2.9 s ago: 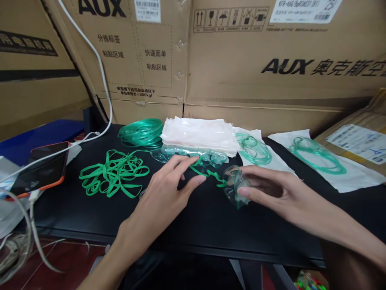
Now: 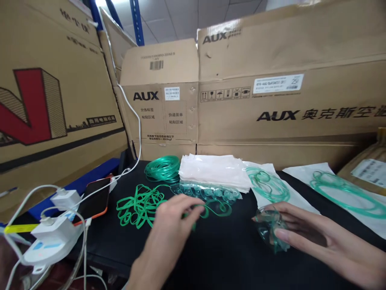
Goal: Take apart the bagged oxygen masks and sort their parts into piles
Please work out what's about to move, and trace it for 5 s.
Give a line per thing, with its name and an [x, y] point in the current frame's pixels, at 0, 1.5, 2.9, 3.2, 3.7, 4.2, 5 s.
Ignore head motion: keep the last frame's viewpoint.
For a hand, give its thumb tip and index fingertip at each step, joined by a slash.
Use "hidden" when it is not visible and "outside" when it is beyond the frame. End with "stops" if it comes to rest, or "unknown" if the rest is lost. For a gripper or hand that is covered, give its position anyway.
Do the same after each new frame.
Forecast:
clear green oxygen mask: [271, 230] [231, 222] [230, 225] [235, 233] [235, 235] [238, 236] [249, 250]
metal nose clip: hidden [224, 220] [225, 215] [229, 219] [228, 229] [225, 232] [182, 235]
left hand: [200, 209]/[205, 208] [223, 218]/[231, 215] [225, 221]/[229, 224] [230, 227]/[231, 222] [234, 242]/[239, 220] [229, 244]/[234, 226] [185, 238]/[185, 236]
right hand: [273, 228]/[259, 206] [230, 221]/[223, 202] [224, 216]/[217, 206] [225, 215]/[218, 210] [227, 222]/[223, 221] [231, 243]/[223, 228] [244, 252]/[238, 232]

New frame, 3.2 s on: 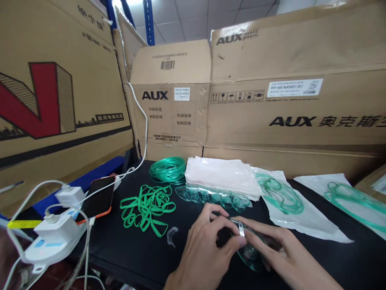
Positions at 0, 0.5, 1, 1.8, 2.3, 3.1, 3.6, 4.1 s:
clear green oxygen mask: [249, 246] [249, 248] [252, 250] [263, 265] [265, 263] [273, 210] [245, 205] [249, 206]
metal nose clip: [241, 230] [240, 240] [237, 244] [189, 243] hidden hidden hidden hidden
left hand: [242, 238]/[243, 233] [247, 256]/[253, 231] [242, 257]/[248, 237] [192, 246]/[193, 244] [175, 245]/[185, 224] [235, 198]/[237, 195] [233, 199]/[236, 195] [233, 196]/[236, 188]
right hand: [238, 225]/[228, 218] [240, 233]/[234, 230] [244, 257]/[234, 239] [258, 267]/[249, 244] [262, 264]/[252, 245] [270, 213]/[265, 199] [250, 207]/[240, 195] [279, 209]/[269, 199]

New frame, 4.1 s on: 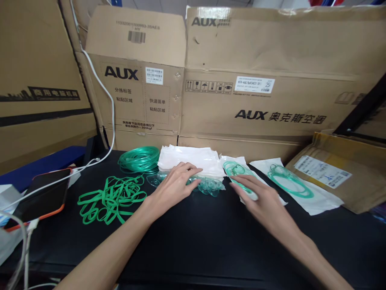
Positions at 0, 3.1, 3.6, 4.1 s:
white plastic mask bag: [241, 172] [192, 159] [195, 162] [191, 160]
coiled green tubing: [238, 171] hidden hidden [199, 230]
left hand: [200, 179]/[204, 172] [182, 149]/[180, 141] [201, 163]/[197, 156] [204, 185]/[199, 186]

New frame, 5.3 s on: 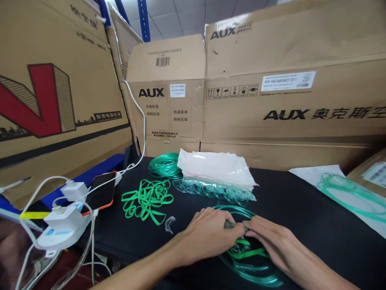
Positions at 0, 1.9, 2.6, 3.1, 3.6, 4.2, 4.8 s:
coiled green tubing: [247, 248] [290, 193] [164, 164] [164, 162] hidden hidden hidden
clear green oxygen mask: [234, 230] [214, 226] [210, 222] [209, 224] [216, 218] [230, 213] [248, 222]
green elastic strap: [246, 251] [243, 255] [232, 249] [236, 252] [239, 259] [244, 241] [214, 227]
left hand: [243, 224]/[238, 235] [216, 210]/[217, 217] [224, 221]/[217, 213] [220, 231]/[218, 213] [211, 222]/[226, 209] [219, 212]/[221, 206] [204, 212]/[210, 221]
right hand: [249, 231]/[244, 239] [254, 138]/[246, 143] [158, 160]/[160, 157] [200, 171]/[197, 163] [210, 192]/[205, 182] [232, 211]/[236, 213] [240, 215]/[241, 220]

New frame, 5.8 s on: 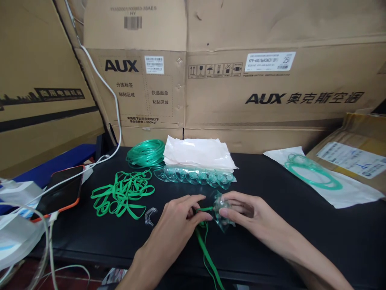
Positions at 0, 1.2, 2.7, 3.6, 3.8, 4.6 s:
clear green oxygen mask: [223, 212] [233, 202] [212, 202] [215, 208] stops
green elastic strap: [205, 242] [217, 219] hidden hidden hidden hidden
left hand: [207, 213]/[209, 202] [198, 210]/[199, 209] [204, 199]/[208, 206] [207, 199]/[199, 197] [210, 201]/[206, 202] [204, 201]/[204, 209]
right hand: [218, 212]/[216, 205] [227, 196]/[221, 192] [211, 203]/[205, 194] [211, 203]/[205, 203] [213, 201]/[208, 203] [210, 203]/[202, 195]

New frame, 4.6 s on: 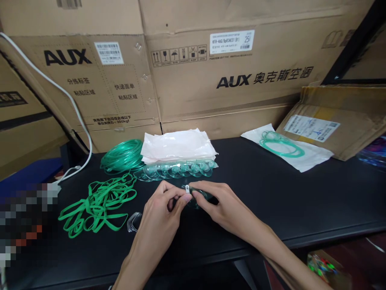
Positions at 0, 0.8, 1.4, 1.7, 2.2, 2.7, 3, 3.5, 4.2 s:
clear green oxygen mask: [198, 197] [199, 198] [199, 207] [200, 201] [200, 201] [216, 212] [220, 209] [224, 152] [209, 167]
metal nose clip: [188, 189] [190, 188] [189, 202] [186, 200] [180, 196] [138, 219] hidden hidden hidden
left hand: [186, 193]/[188, 200] [190, 194]/[191, 199] [191, 212]/[189, 194] unknown
right hand: [193, 194]/[185, 188] [196, 189]/[187, 186] [192, 192]/[195, 197] [191, 216]/[193, 195] [195, 202]/[195, 199] [212, 210]/[209, 204] [214, 211]/[211, 205] [223, 154]/[217, 147] [216, 168]/[206, 160]

